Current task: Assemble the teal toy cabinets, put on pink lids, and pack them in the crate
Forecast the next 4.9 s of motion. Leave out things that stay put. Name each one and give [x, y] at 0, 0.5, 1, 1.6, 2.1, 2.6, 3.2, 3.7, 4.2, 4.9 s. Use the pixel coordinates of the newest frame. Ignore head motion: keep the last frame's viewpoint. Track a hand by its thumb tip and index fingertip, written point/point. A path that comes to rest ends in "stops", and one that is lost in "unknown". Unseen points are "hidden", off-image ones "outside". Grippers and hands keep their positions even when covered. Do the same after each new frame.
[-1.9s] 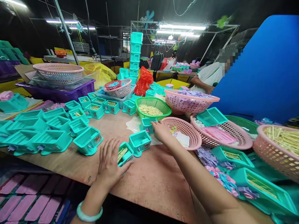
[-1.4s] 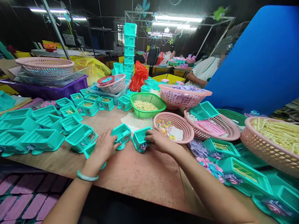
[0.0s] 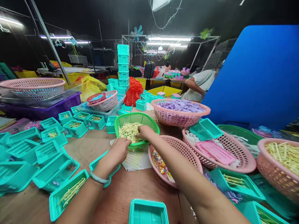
bunch of pale yellow plastic part frames: [131, 132] [133, 133] [196, 188] [276, 205] outside outside outside outside [204, 199] [195, 201]
left hand: [126, 148]/[133, 146] [132, 130]/[134, 130] [196, 175]/[205, 173] [262, 178]/[283, 185] [296, 200]/outside outside outside outside [217, 196]/[198, 171] [203, 200]/[200, 184]
right hand: [135, 134]/[137, 131] [141, 131]/[138, 133] [199, 170]/[191, 163] outside outside unknown

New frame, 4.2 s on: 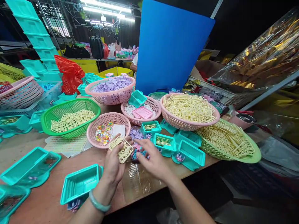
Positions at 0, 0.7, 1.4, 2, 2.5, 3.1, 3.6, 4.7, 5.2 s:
teal toy cabinet: [80, 186] [80, 186] [80, 186] [80, 186] [80, 186] [80, 186] [76, 195] [99, 191] [97, 188]
bunch of pale yellow plastic part frames: [121, 149] [109, 154] [85, 152] [80, 154] [68, 165] [65, 170] [72, 192] [96, 177] [94, 182]
small colourful sticker packet: hidden hidden hidden [94, 140] [65, 156] [66, 154] [72, 189] [96, 175] [94, 178]
left hand: [126, 143]/[121, 133] [113, 151]/[115, 141] [85, 145]/[90, 138] [74, 141]/[82, 136] [66, 158]/[69, 142] [59, 154]/[71, 143] [77, 208]/[76, 167] [93, 183]/[97, 171] [91, 191]/[100, 164]
right hand: [138, 149]/[133, 138] [124, 111]/[126, 108] unknown

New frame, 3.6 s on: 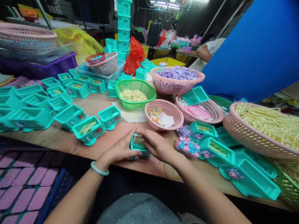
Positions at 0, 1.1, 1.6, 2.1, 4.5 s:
teal toy cabinet: [139, 145] [146, 152] [146, 150] [152, 147] [152, 147]
bunch of pale yellow plastic part frames: [139, 141] [148, 142] [147, 144] hidden hidden
small colourful sticker packet: [139, 139] [149, 140] [148, 141] hidden hidden
left hand: [141, 153]/[140, 126] [146, 144]/[149, 138] [145, 148]/[152, 134] unknown
right hand: [143, 140]/[135, 131] [153, 141]/[149, 138] [154, 146]/[148, 136] [175, 189]/[177, 177] outside

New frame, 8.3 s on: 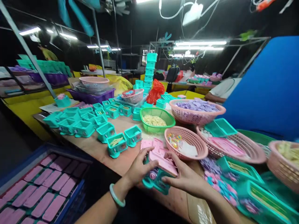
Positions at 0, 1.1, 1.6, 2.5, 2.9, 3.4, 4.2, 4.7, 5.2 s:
teal toy cabinet: [158, 176] [137, 124] [135, 117] [139, 117] stops
teal toy cabinet: [137, 114] [136, 111] [120, 125] [143, 122] [162, 163] [166, 173] [171, 174] stops
pink cabinet lid: [163, 162] [137, 118] [135, 113] [139, 112] stops
pink basket of purple parts: [197, 111] [197, 111] [197, 111] [197, 111] [197, 111] [197, 111] [197, 104] [179, 105] [166, 106]
left hand: [158, 159]/[154, 147] [136, 114]/[136, 112] [121, 123]/[128, 116] [146, 112]/[146, 112] [161, 149]/[155, 140] [173, 177]/[164, 156] [177, 105]/[176, 107] [161, 95]/[162, 99] unknown
right hand: [162, 177]/[162, 154] [138, 123]/[140, 116] [134, 118]/[139, 113] [150, 120]/[150, 107] [170, 158]/[171, 142] [198, 184]/[194, 162] [189, 105]/[190, 101] [190, 115]/[185, 112] [181, 116]/[182, 115]

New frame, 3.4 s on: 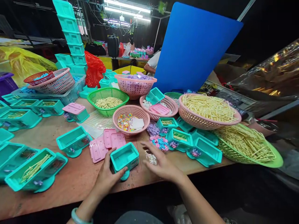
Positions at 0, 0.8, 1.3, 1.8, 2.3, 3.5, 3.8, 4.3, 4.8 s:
teal toy cabinet: [125, 160] [129, 157] [129, 157] [129, 157] [129, 157] [129, 157] [130, 159] [132, 158] [137, 157]
pink basket of purple parts: [135, 85] [135, 82] [119, 86] [108, 90] [106, 88] [107, 90] stops
small purple plastic part: hidden hidden hidden hidden hidden [128, 131] [139, 147] [135, 164] [132, 164]
left hand: [127, 165]/[117, 148] [115, 87]/[115, 90] [93, 77]/[97, 83] unknown
right hand: [145, 159]/[140, 141] [128, 84]/[128, 80] [130, 94]/[126, 92] [125, 98]/[125, 96] [118, 95]/[119, 93] [131, 133]/[126, 121] [140, 149]/[140, 138] [136, 168]/[137, 160] [135, 170]/[135, 167]

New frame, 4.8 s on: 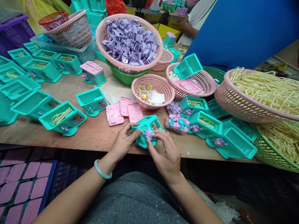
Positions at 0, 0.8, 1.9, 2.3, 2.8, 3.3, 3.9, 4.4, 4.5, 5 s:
teal toy cabinet: [148, 131] [149, 134] [150, 135] [149, 135] [150, 137] [151, 136] [149, 137] [145, 140] [144, 139] [144, 143]
small purple plastic part: [149, 134] [151, 137] [161, 141] [156, 139] [156, 142] [157, 144] [157, 142] [152, 144] [151, 145] [152, 149]
left hand: [143, 130]/[139, 127] [145, 136]/[141, 130] [148, 141]/[143, 132] [148, 140]/[142, 131] [149, 143]/[143, 137] [151, 142]/[145, 136] [150, 146]/[144, 141] [142, 147]/[142, 134] [144, 152]/[143, 126] [148, 157]/[143, 119]
right hand: [150, 140]/[151, 136] [150, 142]/[152, 141] [160, 148]/[167, 140] [156, 144]/[159, 136] [155, 148]/[159, 139] [158, 150]/[160, 140] [158, 147]/[160, 138] [156, 151]/[156, 143] [154, 151]/[154, 143] [151, 154]/[162, 130]

